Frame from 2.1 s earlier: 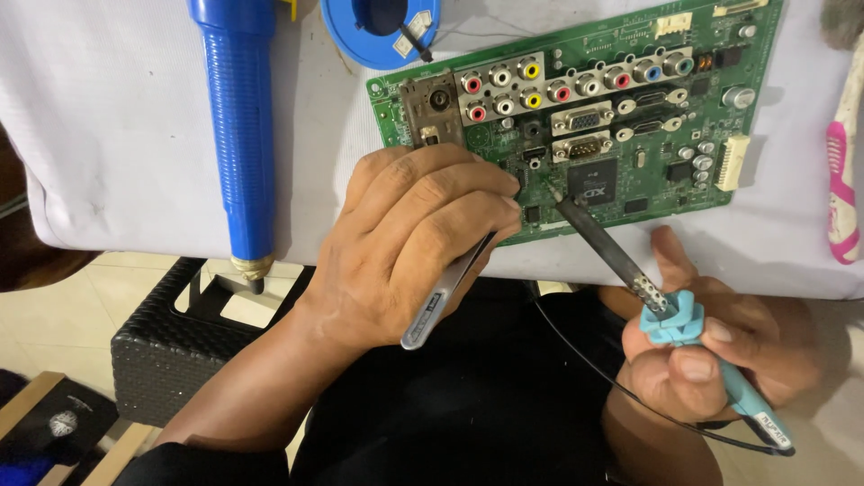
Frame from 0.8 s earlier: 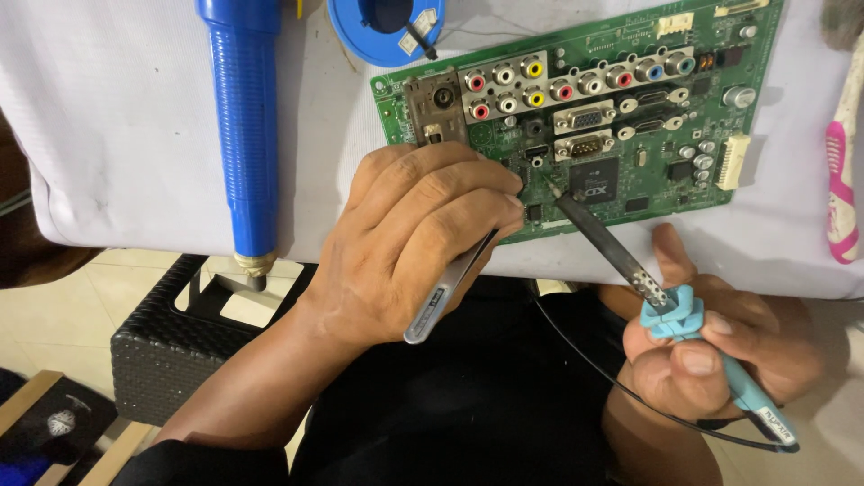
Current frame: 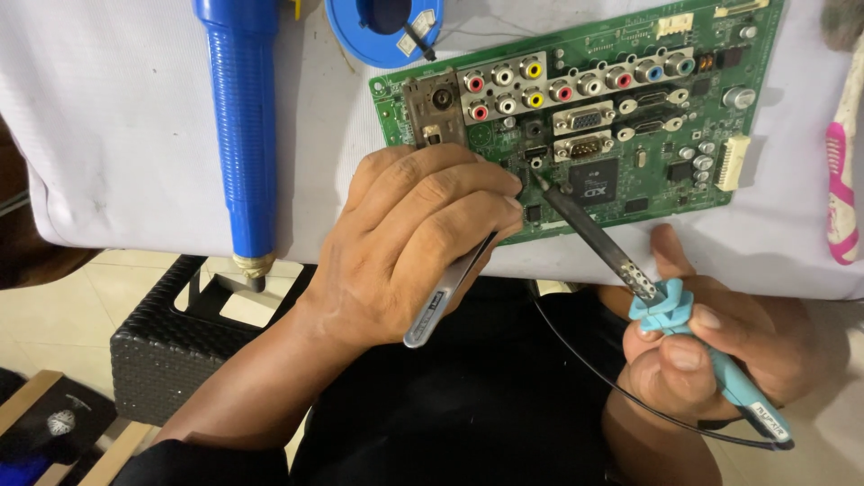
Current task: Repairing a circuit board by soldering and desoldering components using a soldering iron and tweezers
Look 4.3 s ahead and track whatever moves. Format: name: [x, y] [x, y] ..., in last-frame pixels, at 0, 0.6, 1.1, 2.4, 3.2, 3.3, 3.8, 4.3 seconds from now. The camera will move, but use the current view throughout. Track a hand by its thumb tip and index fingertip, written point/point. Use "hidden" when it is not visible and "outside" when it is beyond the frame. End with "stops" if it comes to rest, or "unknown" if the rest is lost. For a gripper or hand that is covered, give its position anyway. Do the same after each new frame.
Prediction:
light-blue soldering iron: [660, 305] [659, 303] [661, 304] [672, 307] stops
metal tweezers: [454, 278] [455, 278] [458, 277] [456, 276] [423, 293] stops
left hand: [493, 223]/[507, 209] [492, 224]/[508, 207] [494, 224]/[512, 208] [498, 215]/[512, 208] [490, 221]/[483, 222] [489, 220]/[484, 222] [485, 216]/[491, 225] [488, 220]/[500, 223]
right hand: [695, 341]/[705, 291] [699, 335]/[696, 290] [704, 336]/[697, 303] [699, 324]/[719, 302] [694, 309]/[701, 313] [696, 311]/[703, 307] [691, 304]/[704, 289] [699, 318]/[704, 297]

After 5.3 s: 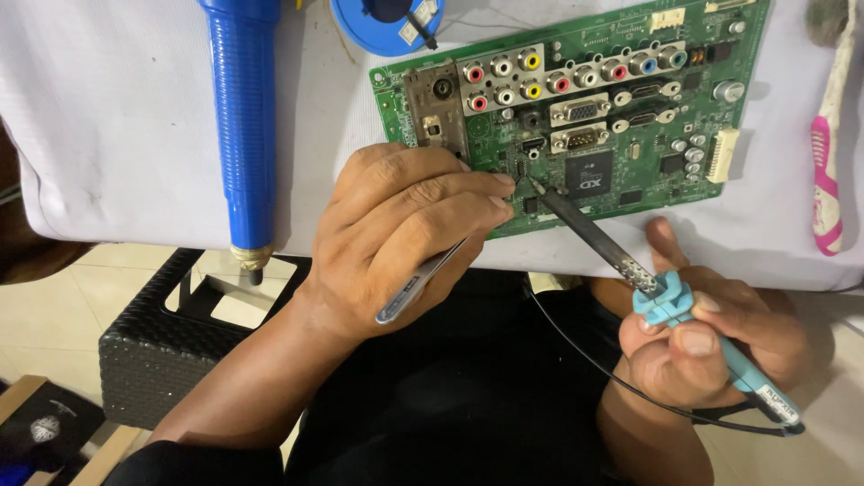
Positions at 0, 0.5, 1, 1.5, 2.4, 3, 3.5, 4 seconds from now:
light-blue soldering iron: [661, 297] [662, 297] [661, 298] [701, 315] [762, 390] [777, 381] [767, 391] [674, 450]
metal tweezers: [425, 274] [428, 275] [427, 276] [349, 238] hidden hidden hidden hidden
green circuit board with ports: [570, 117] [570, 117] [570, 117] [570, 117] [541, 127] [553, 111] [587, 148] [587, 148]
blue solder wire spool: [387, 15] [387, 15] [387, 15] [387, 15] [387, 15] [387, 15] outside outside
left hand: [484, 203]/[497, 210] [484, 205]/[500, 208] [484, 204]/[499, 211] [450, 214]/[434, 201] [420, 175]/[376, 81] [446, 170]/[368, 138] [386, 24]/outside outside/[514, 483]
right hand: [689, 313]/[698, 298] [698, 319]/[688, 297] [700, 319]/[703, 303] [720, 326]/[733, 340] [787, 418]/[781, 409] [803, 412]/[795, 400] [796, 426]/[780, 414] [563, 482]/outside

